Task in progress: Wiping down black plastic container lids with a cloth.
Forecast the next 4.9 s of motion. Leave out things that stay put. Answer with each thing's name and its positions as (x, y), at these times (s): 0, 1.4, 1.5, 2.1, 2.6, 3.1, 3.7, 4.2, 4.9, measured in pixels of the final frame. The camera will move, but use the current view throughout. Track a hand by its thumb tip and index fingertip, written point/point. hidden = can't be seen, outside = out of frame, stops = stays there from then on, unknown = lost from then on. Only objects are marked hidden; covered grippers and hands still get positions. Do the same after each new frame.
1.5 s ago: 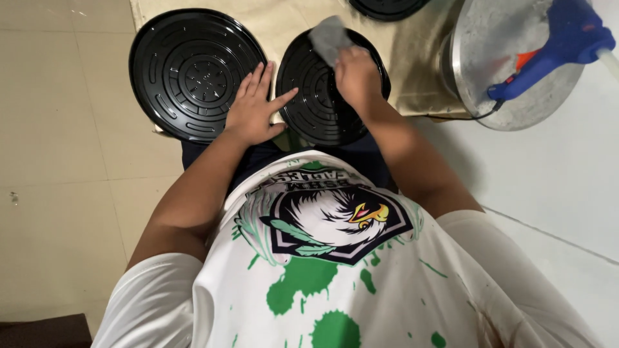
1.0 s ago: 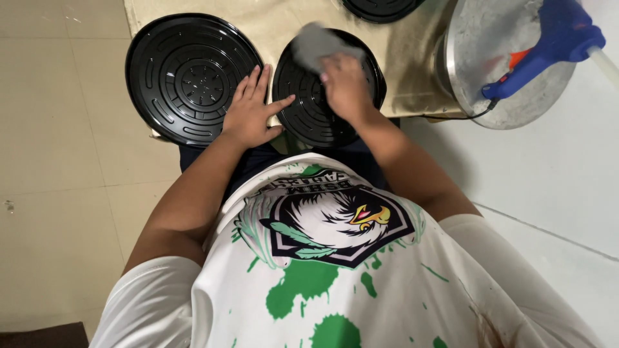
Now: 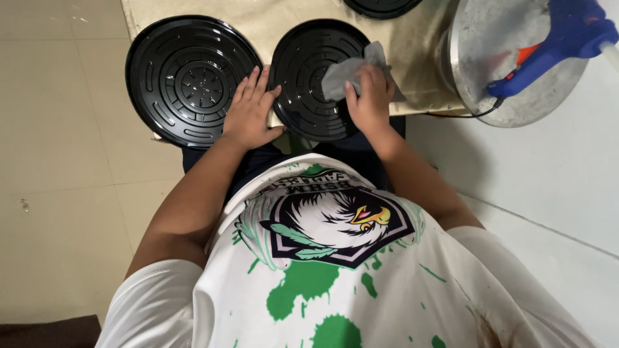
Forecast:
gray cloth: (354, 73) (344, 82) (356, 76) (307, 76) (315, 93) (334, 35) (338, 29) (365, 60) (335, 51)
round black plastic lid: (326, 80) (331, 86) (331, 86) (330, 78) (331, 77) (328, 77) (337, 73) (326, 85) (337, 84)
left hand: (280, 132)/(279, 88) (281, 132)/(281, 88) (281, 133)/(282, 88) (280, 130)/(281, 87) (281, 131)/(277, 80) (278, 128)/(275, 78) (280, 130)/(282, 81) (280, 129)/(290, 95) (282, 127)/(292, 95)
right hand: (347, 85)/(355, 74) (345, 112)/(344, 108) (351, 101)/(352, 99) (296, 117)/(287, 98) (315, 128)/(303, 116) (301, 68)/(302, 38) (305, 54)/(305, 31) (325, 49)/(336, 29) (311, 48)/(308, 29)

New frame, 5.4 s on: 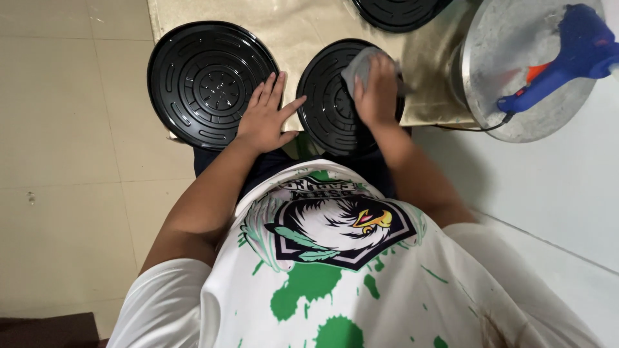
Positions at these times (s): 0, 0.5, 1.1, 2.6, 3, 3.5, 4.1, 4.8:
gray cloth: (366, 70) (337, 67) (359, 55) (337, 63) (339, 67) (351, 73) (359, 78) (315, 103)
round black plastic lid: (350, 97) (350, 99) (347, 95) (339, 96) (341, 100) (343, 102) (344, 98) (340, 90)
left hand: (297, 134)/(305, 98) (293, 137)/(302, 96) (296, 134)/(308, 104) (421, 233)/(459, 211) (395, 298)/(411, 286) (301, 109)/(306, 93) (289, 125)/(293, 93) (293, 125)/(288, 87)
right hand: (359, 79)/(371, 62) (315, 86)/(311, 66) (355, 54)/(377, 43) (313, 95)/(307, 65) (312, 98)/(306, 69) (322, 102)/(325, 65) (338, 96)/(362, 66) (314, 136)/(300, 118)

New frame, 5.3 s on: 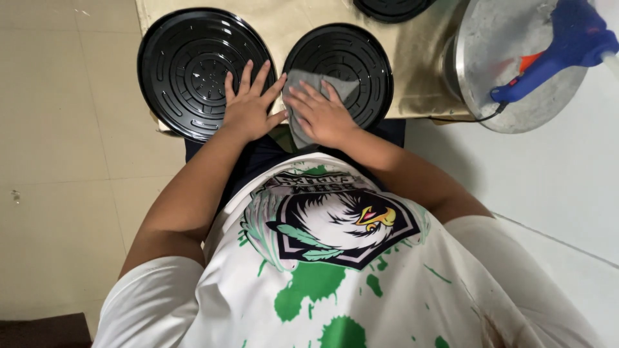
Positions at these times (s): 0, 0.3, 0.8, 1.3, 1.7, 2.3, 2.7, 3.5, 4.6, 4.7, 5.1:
gray cloth: (313, 99) (329, 55) (344, 57) (307, 79) (329, 52) (342, 44) (350, 36) (309, 65) (316, 46) (309, 55) (305, 59)
round black plastic lid: (338, 79) (336, 81) (336, 82) (336, 83) (335, 82) (336, 85) (336, 84) (337, 88) (329, 97) stops
left hand: (288, 116)/(285, 77) (286, 115)/(284, 75) (287, 114)/(284, 76) (286, 117)/(285, 77) (287, 115)/(283, 76) (288, 115)/(285, 76) (288, 115)/(284, 76) (288, 115)/(276, 72) (282, 115)/(273, 73) (281, 115)/(272, 74) (281, 113)/(263, 68)
right hand: (299, 122)/(287, 97) (310, 62)/(314, 33) (334, 51)/(349, 26) (298, 80)/(287, 63) (321, 52)/(326, 36) (325, 77)/(331, 49) (340, 54)/(349, 34) (300, 101)/(292, 77) (298, 71)/(314, 42) (289, 81)/(298, 53) (286, 94)/(287, 62)

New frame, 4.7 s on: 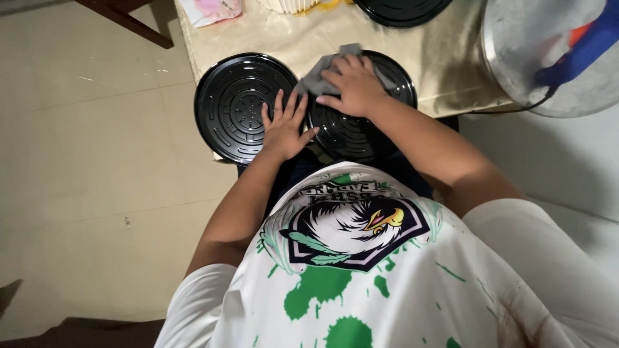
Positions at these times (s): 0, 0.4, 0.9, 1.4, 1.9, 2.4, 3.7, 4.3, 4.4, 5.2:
gray cloth: (337, 72) (334, 76) (390, 76) (357, 63) (325, 93) (390, 59) (327, 93) (370, 60) (377, 73) (374, 61)
right hand: (320, 100)/(326, 72) (319, 112)/(318, 82) (369, 92)/(399, 69) (331, 88)/(350, 57) (310, 120)/(313, 109) (375, 78)/(395, 54) (319, 132)/(314, 116) (355, 78)/(374, 50) (364, 82)/(391, 56) (348, 82)/(375, 54)

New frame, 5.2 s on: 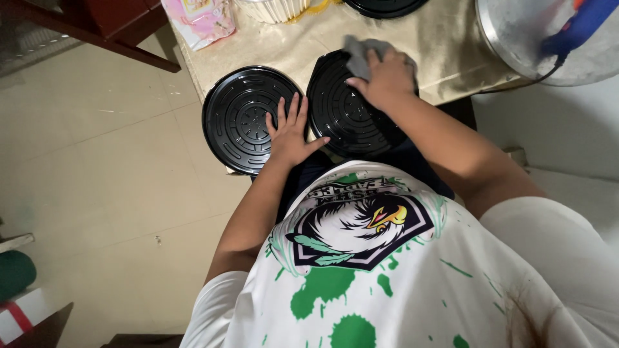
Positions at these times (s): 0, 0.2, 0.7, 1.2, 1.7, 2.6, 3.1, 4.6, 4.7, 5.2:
gray cloth: (373, 58) (355, 66) (336, 78) (384, 77) (378, 71) (385, 63) (379, 84) (375, 62) (364, 49) (328, 78)
round black plastic lid: (362, 103) (363, 102) (366, 104) (363, 100) (363, 108) (375, 106) (361, 105) (356, 91) (356, 93) (359, 95)
left hand: (328, 143)/(304, 97) (327, 143)/(304, 98) (320, 132)/(302, 106) (328, 137)/(302, 97) (328, 142)/(307, 98) (326, 135)/(303, 97) (325, 139)/(303, 97) (325, 144)/(304, 98) stops
right hand: (349, 82)/(374, 51) (324, 93)/(335, 59) (319, 113)/(315, 97) (371, 83)/(400, 58) (352, 95)/(385, 61) (366, 83)/(385, 55) (358, 82)/(388, 61) (357, 75)/(387, 48) (344, 72)/(368, 41) (305, 121)/(308, 109)

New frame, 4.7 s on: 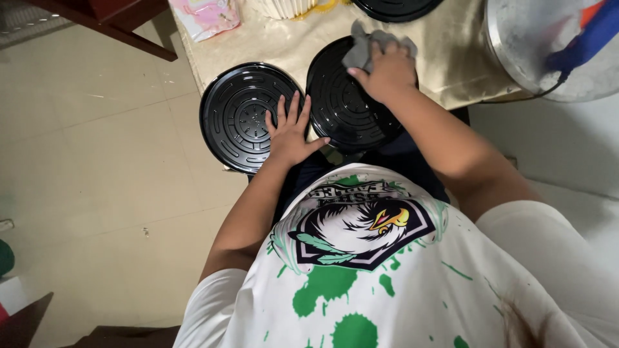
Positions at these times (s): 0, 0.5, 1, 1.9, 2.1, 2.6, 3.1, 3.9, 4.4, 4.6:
gray cloth: (373, 50) (334, 77) (372, 55) (392, 82) (390, 76) (385, 64) (353, 57) (332, 80) stops
right hand: (351, 72)/(378, 42) (308, 119)/(312, 108) (356, 71)/(366, 42) (381, 78)/(416, 59) (378, 81)/(411, 62) (367, 78)/(400, 48) (350, 87)/(340, 50) (348, 110)/(317, 88) (336, 102)/(317, 85) (337, 115)/(316, 100)

